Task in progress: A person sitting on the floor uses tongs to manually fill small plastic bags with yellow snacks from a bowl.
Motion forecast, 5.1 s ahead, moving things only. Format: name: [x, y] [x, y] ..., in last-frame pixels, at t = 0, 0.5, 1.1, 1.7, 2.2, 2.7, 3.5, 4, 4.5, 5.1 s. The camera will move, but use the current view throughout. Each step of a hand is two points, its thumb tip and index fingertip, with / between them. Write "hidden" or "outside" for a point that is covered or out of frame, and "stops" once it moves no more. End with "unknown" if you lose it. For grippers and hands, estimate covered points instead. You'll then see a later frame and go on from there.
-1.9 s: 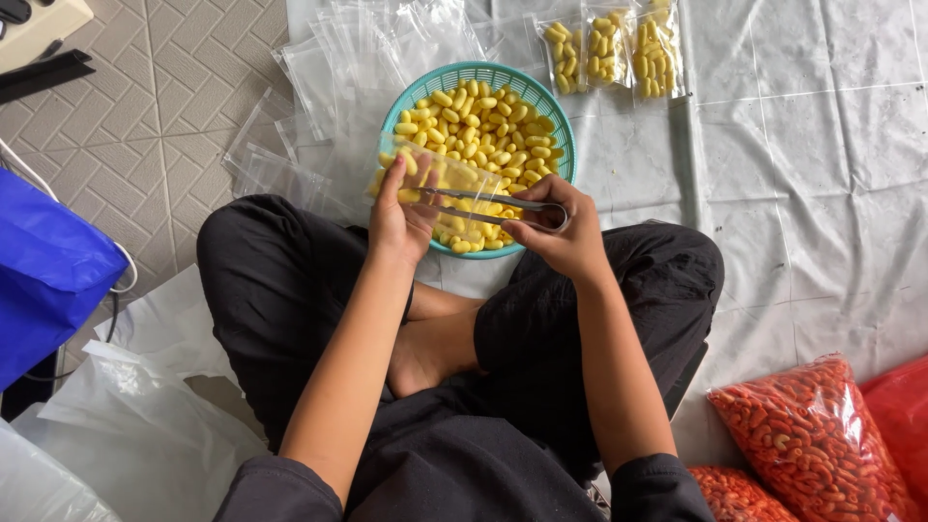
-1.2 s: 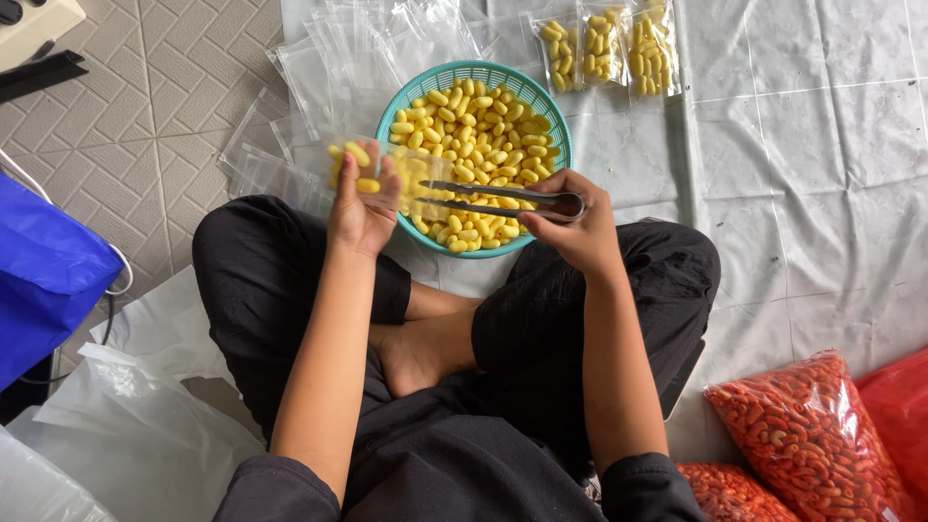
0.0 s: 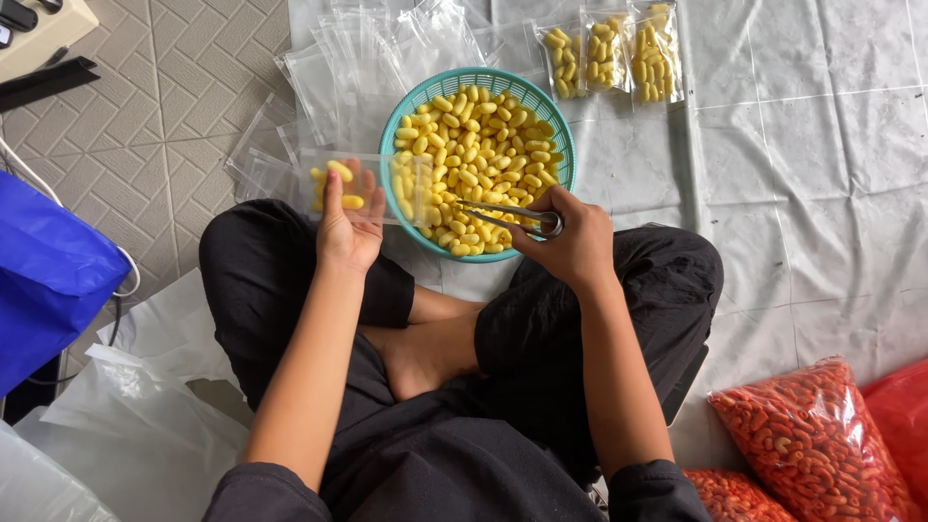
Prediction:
metal tongs: [510, 218] [508, 217] [539, 205] [500, 217] [542, 194] [534, 190] [483, 220] [480, 222] [490, 219] [519, 193]
small clear plastic bag of yellow snacks: [365, 187] [411, 203] [384, 188] [424, 198] [386, 190] [383, 196] [402, 207] [411, 206] [398, 210] [381, 210]
left hand: [330, 169]/[341, 163] [382, 171]/[394, 167] [348, 171]/[361, 164] [390, 176]/[404, 172] [353, 178]/[367, 174] [344, 186]/[358, 186] [368, 196]/[380, 200] [380, 197]/[392, 204] [364, 195]/[377, 200] [343, 198]/[355, 200]
right hand: [511, 227]/[534, 215] [507, 231]/[531, 215] [548, 219]/[572, 203] [501, 237]/[521, 209] [540, 211]/[565, 194] [545, 201]/[566, 195] [488, 242]/[505, 214] [490, 243]/[509, 222] [499, 241]/[518, 212] [515, 206]/[542, 197]

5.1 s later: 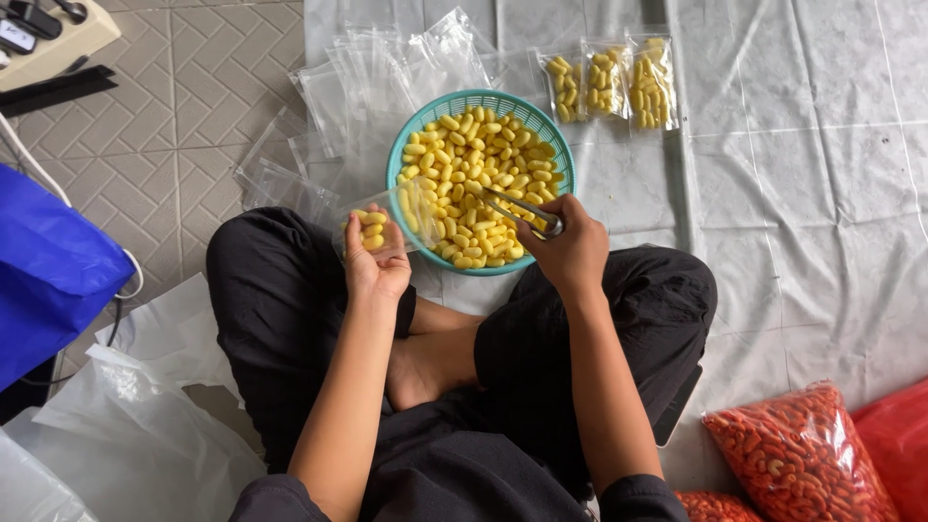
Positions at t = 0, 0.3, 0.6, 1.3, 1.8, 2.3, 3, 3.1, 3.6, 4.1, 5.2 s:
metal tongs: [522, 210] [534, 207] [548, 199] [551, 202] [550, 203] [525, 214] [528, 221] [525, 224] [524, 220] [519, 225] [494, 224]
small clear plastic bag of yellow snacks: [387, 222] [386, 220] [378, 219] [401, 188] [401, 188] [440, 191] [434, 199] [436, 204] [439, 201] [429, 201] [392, 204]
left hand: [352, 209]/[363, 211] [349, 209]/[361, 211] [341, 209]/[357, 209] [364, 172]/[376, 174] [364, 174]/[376, 174] [407, 171]/[413, 168] [405, 174]/[413, 175] [409, 178]/[415, 182] [443, 188]/[433, 182] [435, 194]/[417, 179] [393, 193]/[388, 197]
right hand: [518, 222]/[544, 214] [539, 219]/[559, 212] [573, 208]/[582, 217] [581, 210]/[584, 216] [575, 210]/[583, 215] [548, 218]/[557, 222] [547, 221]/[559, 226] [543, 224]/[555, 229] [543, 221]/[555, 224] [537, 225]/[549, 228] [493, 245]/[513, 220]

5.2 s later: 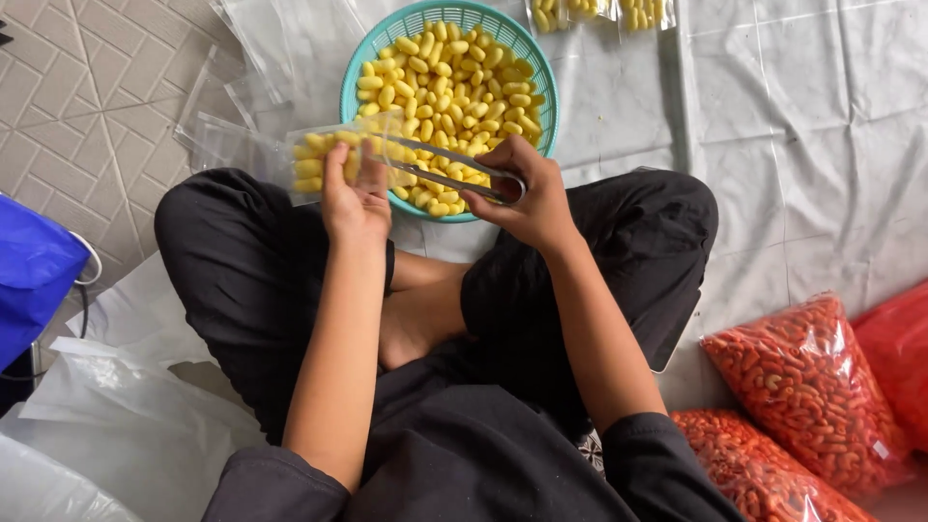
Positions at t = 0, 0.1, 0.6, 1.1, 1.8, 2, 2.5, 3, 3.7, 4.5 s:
metal tongs: [457, 168] [466, 158] [504, 131] [495, 145] [521, 155] [528, 174] [531, 154] [482, 179] [507, 145] [492, 151]
small clear plastic bag of yellow snacks: [345, 157] [323, 157] [304, 170] [336, 154] [354, 153] [351, 154] [361, 156] [393, 158] [330, 157] [341, 158]
left hand: [343, 143]/[340, 149] [319, 145]/[320, 153] [296, 152]/[299, 159] [334, 140]/[332, 147] [350, 139]/[349, 144] [347, 141]/[346, 146] [362, 144]/[348, 144] [394, 146]/[386, 143] [323, 145]/[326, 142] [341, 147]/[332, 139]
right hand: [459, 193]/[478, 162] [468, 181]/[492, 151] [507, 145]/[530, 130] [516, 150]/[533, 142] [528, 164]/[548, 152] [536, 182]/[554, 167] [539, 163]/[564, 151] [493, 198]/[511, 170] [510, 160]/[534, 141] [520, 145]/[531, 156]

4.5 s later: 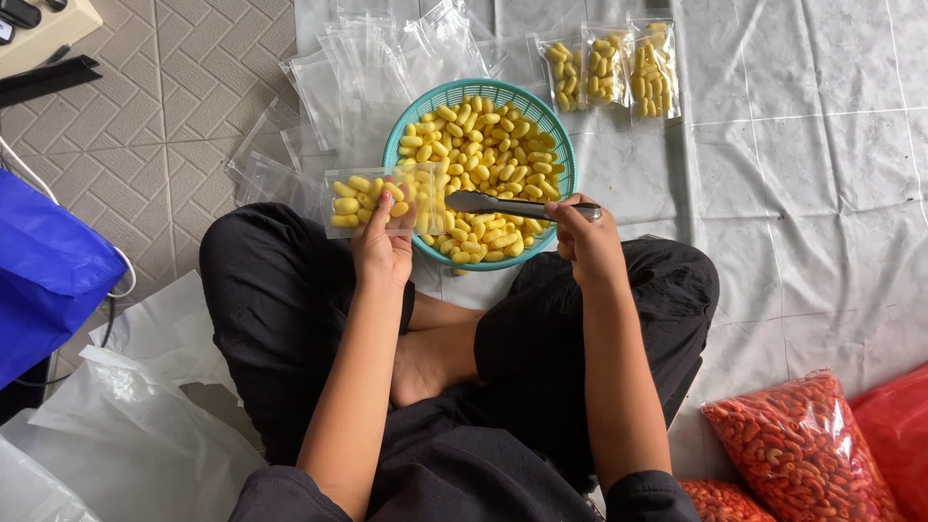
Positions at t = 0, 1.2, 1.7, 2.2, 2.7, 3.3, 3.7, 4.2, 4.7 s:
metal tongs: [522, 207] [554, 173] [524, 196] [530, 194] [526, 195] [530, 195] [539, 188] [536, 187] [526, 197]
small clear plastic bag of yellow snacks: [384, 200] [378, 202] [381, 201] [380, 197] [370, 208] [389, 179] [404, 166] [407, 167] [416, 166]
left hand: [387, 191]/[379, 183] [374, 195]/[374, 193] [378, 190]/[379, 185] [382, 186]/[372, 183] [368, 196]/[363, 197] [388, 166]/[377, 169] [394, 154]/[396, 157] [410, 155]/[400, 154] [413, 161]/[411, 155]
right hand: [548, 205]/[557, 215] [584, 184]/[585, 198] [527, 198]/[551, 203] [553, 189]/[560, 209] [525, 201]/[553, 199] [562, 191]/[567, 215] [576, 187]/[576, 212] [575, 186]/[574, 208] [551, 195]/[557, 209]

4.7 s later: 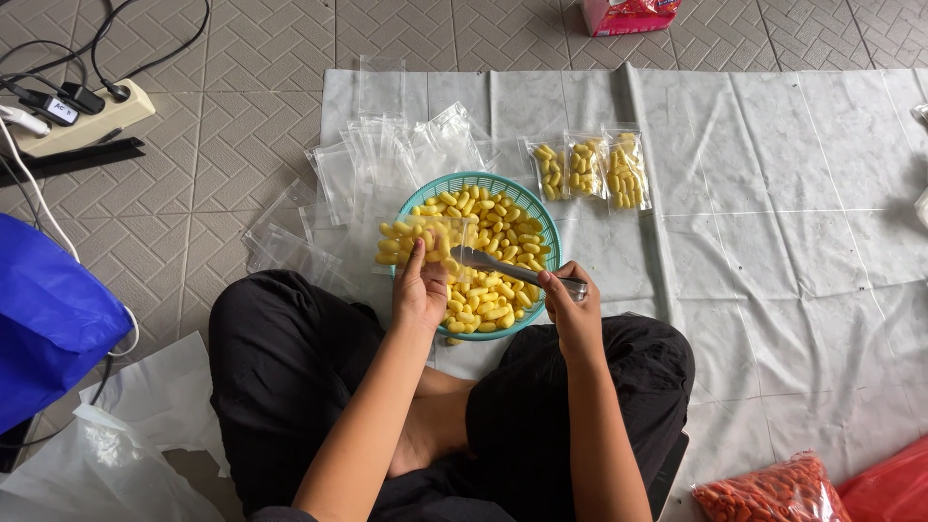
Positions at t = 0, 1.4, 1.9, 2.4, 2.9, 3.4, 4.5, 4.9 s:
small clear plastic bag of yellow snacks: [422, 242] [402, 246] [398, 247] [399, 246] [404, 247] [405, 243] [408, 247] [380, 260]
left hand: [420, 238]/[418, 232] [408, 240]/[411, 239] [404, 237]/[406, 237] [406, 239]/[407, 240] [406, 238]/[410, 236] [419, 240]/[411, 238] [416, 241]/[410, 238] [389, 250]/[386, 249]
right hand: [542, 273]/[547, 284] [498, 285]/[528, 281] [555, 265]/[560, 280] [520, 277]/[538, 280] [534, 278]/[551, 281] [529, 279]/[547, 281] [547, 264]/[555, 286] [520, 272]/[547, 272]

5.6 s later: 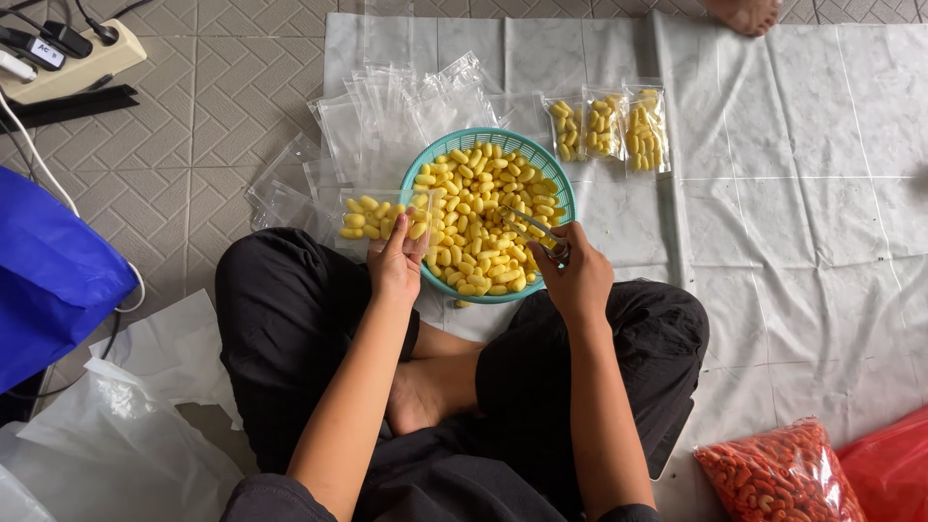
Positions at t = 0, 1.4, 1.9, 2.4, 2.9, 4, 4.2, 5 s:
metal tongs: [535, 233] [516, 236] [510, 243] [511, 245] [535, 237] [528, 234] stops
small clear plastic bag of yellow snacks: [389, 216] [393, 225] [398, 224] [409, 220] [401, 221] [464, 225] [460, 227] [452, 229]
left hand: [403, 216]/[393, 214] [392, 214]/[404, 216] [402, 216]/[408, 220] [432, 217]/[414, 217] [418, 218]/[407, 219] [481, 271]/[462, 240] [478, 275]/[453, 240] [463, 287]/[450, 252]
right hand: [529, 246]/[555, 235] [541, 241]/[548, 243] [520, 251]/[539, 247] [520, 251]/[538, 249] [546, 243]/[566, 240] [493, 259]/[492, 275] [490, 260]/[489, 275] [471, 282]/[471, 296]

